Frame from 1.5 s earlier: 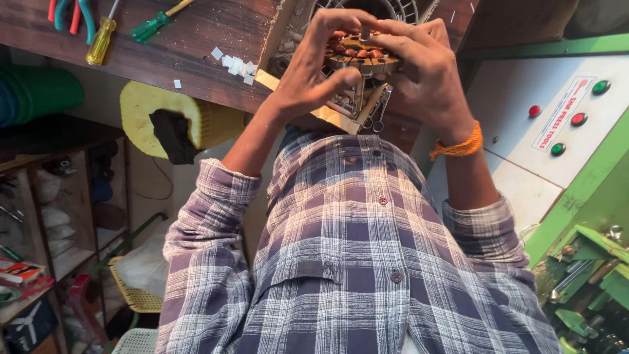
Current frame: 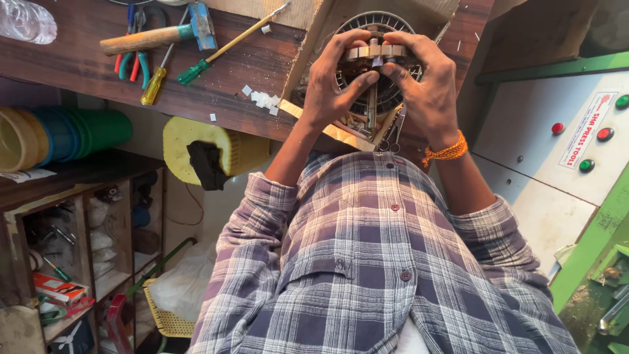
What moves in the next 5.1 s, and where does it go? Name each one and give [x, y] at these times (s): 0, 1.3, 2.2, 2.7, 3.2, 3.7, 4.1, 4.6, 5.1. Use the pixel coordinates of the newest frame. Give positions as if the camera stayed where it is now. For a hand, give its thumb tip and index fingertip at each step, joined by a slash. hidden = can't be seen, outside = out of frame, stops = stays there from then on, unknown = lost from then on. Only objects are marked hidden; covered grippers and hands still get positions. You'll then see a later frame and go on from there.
copper-wound fan stator with shaft: [375, 53] [363, 79] [376, 86] [378, 88] [383, 88] [384, 87] stops
left hand: [376, 75]/[364, 43] [370, 87]/[354, 71] [380, 103]/[363, 81] [384, 108]/[367, 86] [389, 103]/[370, 86] [384, 110]/[370, 82] [376, 105]/[377, 86] [376, 106]/[377, 89] [383, 109]/[375, 82]
right hand: [378, 68]/[388, 38] [369, 86]/[378, 61] [389, 95]/[387, 76] [394, 96]/[395, 71] [399, 96]/[395, 82] [423, 96]/[433, 78] [453, 87]/[443, 89] [448, 55]/[449, 45] [441, 93]/[435, 75]

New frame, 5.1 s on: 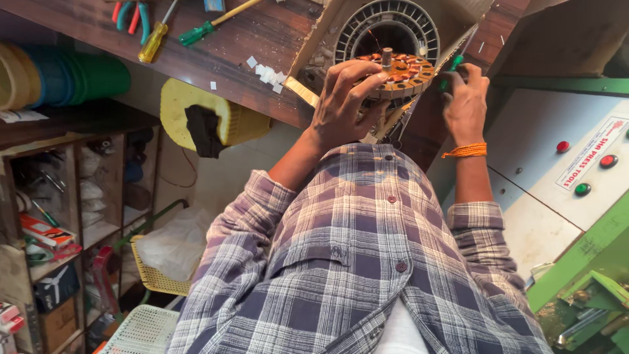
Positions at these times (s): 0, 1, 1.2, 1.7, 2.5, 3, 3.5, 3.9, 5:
copper-wound fan stator with shaft: [393, 75] [399, 80] [400, 78] [397, 81] [397, 79] [398, 76] [400, 81] [403, 63] [392, 46]
short green-handled screwdriver: [453, 67] [462, 64] [521, 65] [570, 81] [451, 109] [443, 102] [486, 117] [486, 75] [490, 55]
left hand: [388, 103]/[383, 73] [393, 99]/[394, 64] [396, 96]/[406, 71] [391, 103]/[402, 76] [386, 103]/[400, 73] [396, 104]/[412, 79] [392, 93]/[403, 67] [400, 76]/[414, 44] [387, 71]/[394, 17]
right hand: [451, 93]/[447, 73] [451, 69]/[454, 55] [541, 55]/[547, 44] [589, 81]/[624, 59] [433, 113]/[492, 106] [423, 100]/[459, 94] [473, 120]/[507, 103] [477, 77]/[506, 63] [482, 48]/[488, 35]

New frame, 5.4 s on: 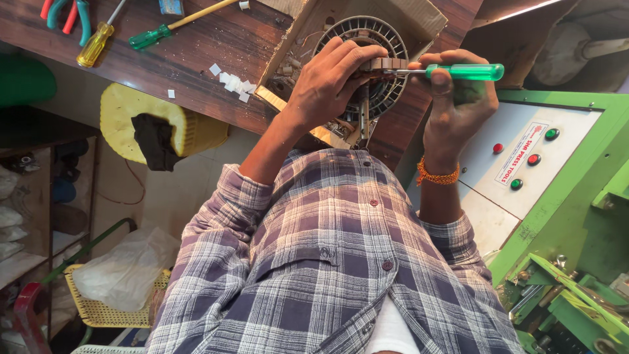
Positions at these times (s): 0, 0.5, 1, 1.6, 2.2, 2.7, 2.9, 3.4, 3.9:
copper-wound fan stator with shaft: [374, 67] [375, 66] [370, 58] [375, 61] [373, 58] [360, 69] stops
short green-handled screwdriver: [448, 72] [436, 67] [435, 67] [455, 58] [451, 84] [431, 93] [415, 96] [412, 77] [406, 92]
left hand: [369, 77]/[382, 48] [379, 76]/[389, 51] [385, 72]/[385, 50] [388, 70]/[389, 54] [377, 70]/[378, 49] [358, 79]/[359, 56] stops
right hand: [438, 71]/[446, 54] [424, 61]/[432, 51] [413, 60]/[423, 56] [459, 51]/[457, 42] [454, 76]/[456, 70] [421, 93]/[431, 83] [403, 96]/[416, 86] [404, 69]/[410, 68] [393, 81]/[405, 84]

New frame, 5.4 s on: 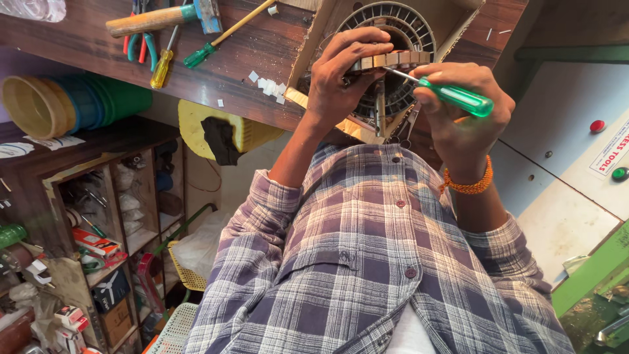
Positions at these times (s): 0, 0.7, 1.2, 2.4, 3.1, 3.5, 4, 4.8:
short green-handled screwdriver: [442, 91] [441, 81] [463, 58] [435, 109] [454, 93] [445, 97] [430, 108] [412, 119]
left hand: [383, 73]/[388, 45] [393, 70]/[398, 47] [397, 64]/[399, 43] [390, 68]/[397, 44] [395, 66]/[401, 42] [396, 65]/[402, 40] [396, 65]/[402, 40] [393, 63]/[397, 44]
right hand: [417, 92]/[438, 74] [407, 80]/[422, 71] [442, 59]/[447, 51] [420, 94]/[436, 92] [449, 84]/[457, 75] [423, 89]/[428, 76] [409, 95]/[413, 86] [394, 105]/[398, 93]

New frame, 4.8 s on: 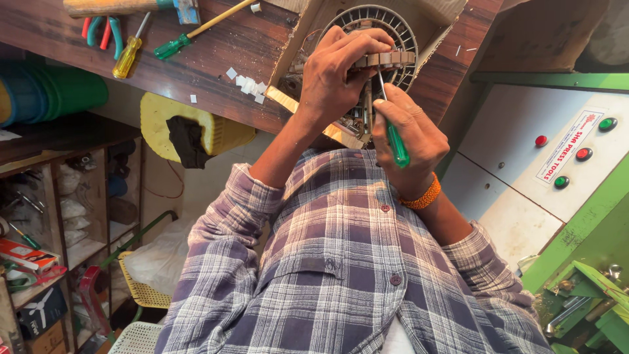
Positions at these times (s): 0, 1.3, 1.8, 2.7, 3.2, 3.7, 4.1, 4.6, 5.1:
copper-wound fan stator with shaft: [377, 60] outside stops
short green-handled screwdriver: [391, 128] [508, 40] stops
steel scissors: hidden [402, 120] [444, 103] [450, 121] [478, 159] [442, 131] [454, 123] [512, 100] [525, 64]
small white insulation paper piece: [231, 73] [231, 73] [231, 73] [244, 44] [428, 59] [494, 61] [506, 50] [483, 43] [562, 128]
left hand: [376, 70]/[382, 51] [247, 76]/[244, 64] [270, 58]/[254, 35] [258, 56]/[247, 43] [387, 70]/[397, 55] [443, 60]/[442, 62] [456, 53]/[453, 59] [416, 63]/[427, 48] [443, 117]/[456, 108]
right hand: [377, 111]/[382, 99] [443, 103]/[442, 100] [421, 126]/[429, 123] [434, 153]/[463, 132] [448, 188]/[449, 160] [426, 194]/[415, 151] [437, 180]/[427, 150] [496, 128]/[503, 112] [462, 134]/[472, 104]

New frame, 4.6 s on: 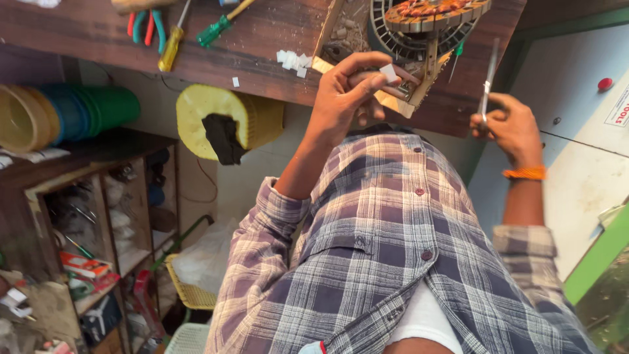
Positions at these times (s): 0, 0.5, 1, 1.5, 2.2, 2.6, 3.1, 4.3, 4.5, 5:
steel scissors: [487, 88] [483, 58] [483, 58] [483, 58] [483, 58] [483, 58] [483, 58] hidden hidden hidden
small white insulation paper piece: [388, 73] [447, 124] [469, 117] [519, 105] hidden hidden hidden hidden hidden hidden
left hand: [378, 76]/[386, 62] [405, 116]/[414, 108] [408, 117]/[410, 111] [437, 107]/[437, 98] [452, 96]/[464, 86] [446, 90]/[459, 78] [436, 48]/[441, 45] [469, 41]/[466, 38] [471, 49]/[464, 40] [472, 66]/[471, 44]
right hand: [476, 115]/[482, 99] [423, 128]/[427, 103] [420, 122]/[431, 114] [447, 101]/[449, 94] [469, 85]/[477, 70] [470, 86]/[474, 75] [461, 56]/[463, 48] [469, 39]/[463, 33] [464, 47]/[465, 32] [464, 47]/[455, 47]

